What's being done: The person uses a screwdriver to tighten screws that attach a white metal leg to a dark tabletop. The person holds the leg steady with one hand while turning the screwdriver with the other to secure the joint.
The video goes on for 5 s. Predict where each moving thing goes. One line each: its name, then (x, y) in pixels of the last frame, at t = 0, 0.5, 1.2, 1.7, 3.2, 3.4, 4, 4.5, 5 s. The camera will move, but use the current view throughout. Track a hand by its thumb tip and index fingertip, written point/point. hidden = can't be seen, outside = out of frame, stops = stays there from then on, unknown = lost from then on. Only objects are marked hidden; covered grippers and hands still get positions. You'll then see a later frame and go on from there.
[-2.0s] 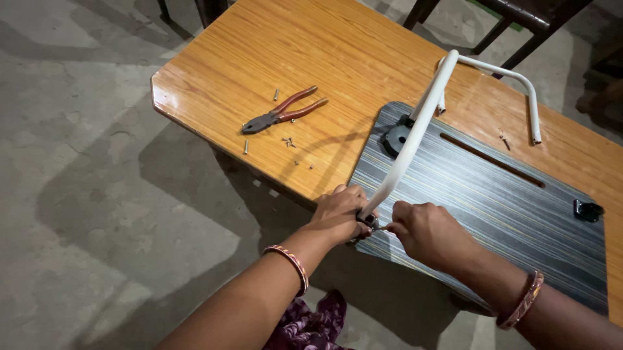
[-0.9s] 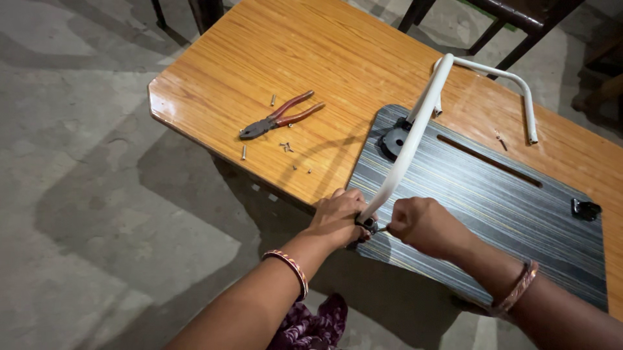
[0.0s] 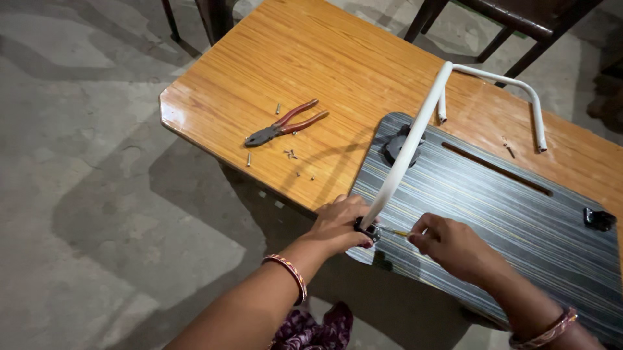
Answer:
yellow-handled screwdriver: (403, 233) (401, 226) (395, 225) (396, 225) (386, 225) stops
left hand: (371, 248)/(377, 224) (372, 246)/(375, 225) (373, 238)/(375, 226) (372, 244)/(375, 227) (374, 241)/(371, 221) (373, 244)/(366, 215) (370, 243)/(373, 224) (362, 237)/(373, 224) (362, 234)/(373, 220)
right hand: (408, 238)/(414, 241) (404, 230)/(405, 225) (397, 226)/(406, 232) (398, 227)/(405, 227) (393, 221)/(407, 223) (396, 224)/(398, 218) (389, 220)/(405, 230) (400, 223)/(385, 220) (392, 222)/(402, 230)

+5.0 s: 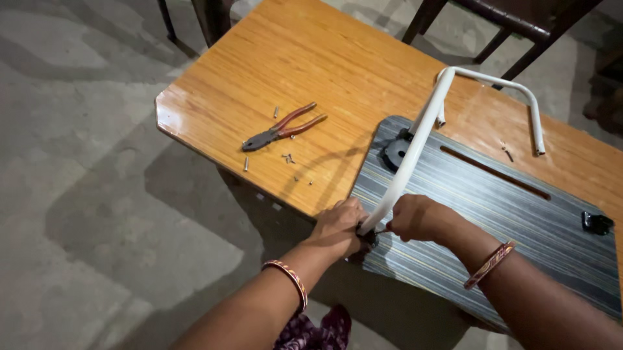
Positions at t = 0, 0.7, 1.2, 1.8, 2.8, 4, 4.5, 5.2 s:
yellow-handled screwdriver: (386, 230) (384, 229) (386, 228) (405, 227) (398, 223) (386, 226) (391, 225) (384, 232)
left hand: (361, 238)/(371, 224) (367, 250)/(370, 229) (365, 245)/(365, 229) (363, 243)/(369, 225) (362, 236)/(369, 224) (364, 240)/(370, 222) (364, 242)/(368, 226) (370, 242)/(364, 222)
right hand: (391, 226)/(401, 234) (398, 222)/(387, 222) (393, 218)/(401, 217) (412, 231)/(411, 225) (406, 226)/(407, 223) (392, 219)/(402, 220) (412, 223)/(392, 217) (387, 231)/(407, 226)

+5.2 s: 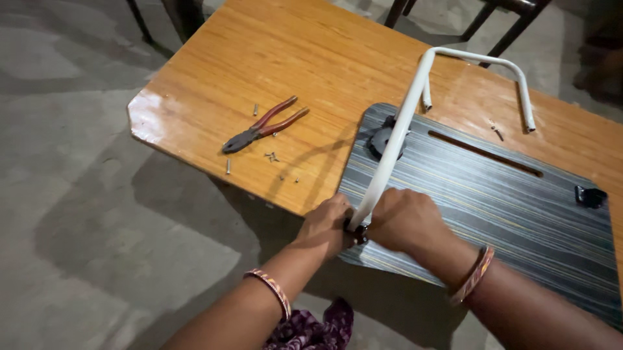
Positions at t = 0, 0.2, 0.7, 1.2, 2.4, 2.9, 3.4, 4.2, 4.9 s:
yellow-handled screwdriver: (369, 227) (376, 223) (398, 236) (392, 237) (373, 233) (375, 231) (376, 231) (371, 235) (375, 241)
left hand: (357, 239)/(349, 219) (351, 242)/(355, 221) (350, 244)/(352, 228) (351, 243)/(352, 227) (352, 242)/(357, 221) (355, 234)/(360, 223) (353, 239)/(360, 221) (358, 235)/(360, 229) (357, 238)/(362, 228)
right hand: (371, 227)/(392, 219) (383, 214)/(384, 212) (406, 239)/(397, 229) (398, 241)/(395, 232) (372, 226)/(388, 224) (380, 233)/(381, 223) (371, 220)/(389, 227) (375, 233)/(381, 232) (380, 236)/(382, 232)

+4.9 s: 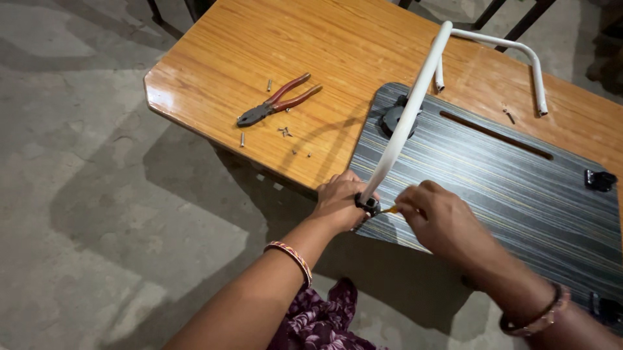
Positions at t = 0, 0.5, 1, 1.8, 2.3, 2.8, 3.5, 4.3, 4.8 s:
yellow-handled screwdriver: (392, 210) (393, 212) (388, 211) (383, 213) (389, 213) (387, 212) (388, 210) (378, 210) (380, 211)
white U-shaped metal leg: (412, 110) (411, 110) (414, 112) (414, 113) (424, 113) (423, 113) (426, 108) (421, 109) (420, 109)
left hand: (372, 211)/(377, 202) (371, 208)/(374, 198) (367, 208)/(371, 197) (367, 211)/(369, 201) (367, 211)/(368, 204) (365, 218)/(366, 203) stops
right hand: (398, 206)/(399, 203) (414, 219)/(404, 216) (393, 211)/(401, 212) (385, 215)/(397, 212) (394, 205)/(403, 222) (397, 216)/(391, 208) (389, 202)/(395, 213) (378, 211)/(387, 210) (386, 206)/(398, 216)

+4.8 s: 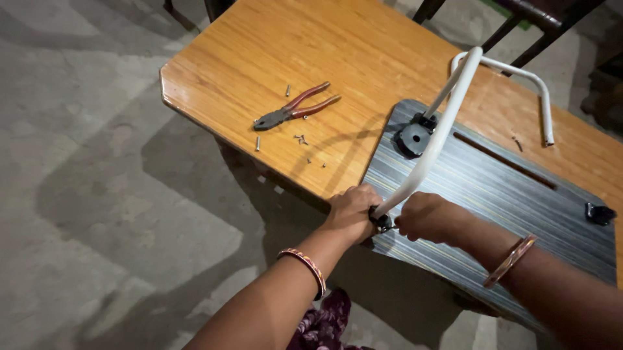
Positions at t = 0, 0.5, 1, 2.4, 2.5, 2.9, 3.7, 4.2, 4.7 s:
yellow-handled screwdriver: (395, 227) (409, 227) (399, 227) (410, 228) (404, 227) (393, 229) (401, 223) (394, 223) (393, 227)
right hand: (401, 223)/(413, 233) (408, 233)/(418, 228) (400, 220)/(419, 235) (420, 233)/(417, 223) (425, 230)/(418, 227) (396, 229)/(409, 234) (412, 226)/(411, 223) (404, 219)/(415, 220) (419, 236)/(400, 225)

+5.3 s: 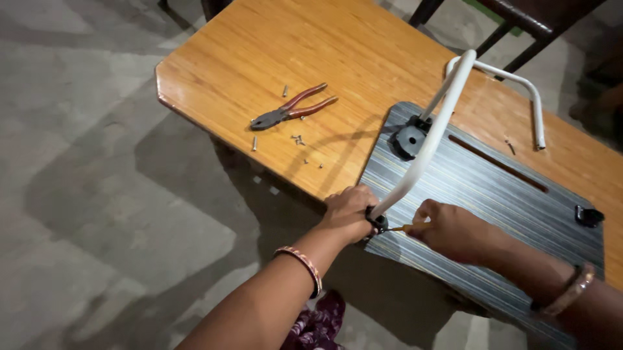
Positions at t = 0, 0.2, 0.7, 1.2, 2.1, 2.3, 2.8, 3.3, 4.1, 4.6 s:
yellow-handled screwdriver: (408, 227) (400, 232) (397, 230) (405, 230) (409, 230) (395, 230) (402, 230) (396, 228) (405, 230) (395, 229)
right hand: (409, 230)/(422, 224) (422, 240)/(411, 232) (402, 228)/(423, 234) (423, 230)/(423, 229) (423, 244)/(434, 235) (416, 240)/(405, 227) (402, 233)/(415, 226) (411, 232)/(400, 224) (419, 219)/(428, 239) (412, 228)/(398, 225)

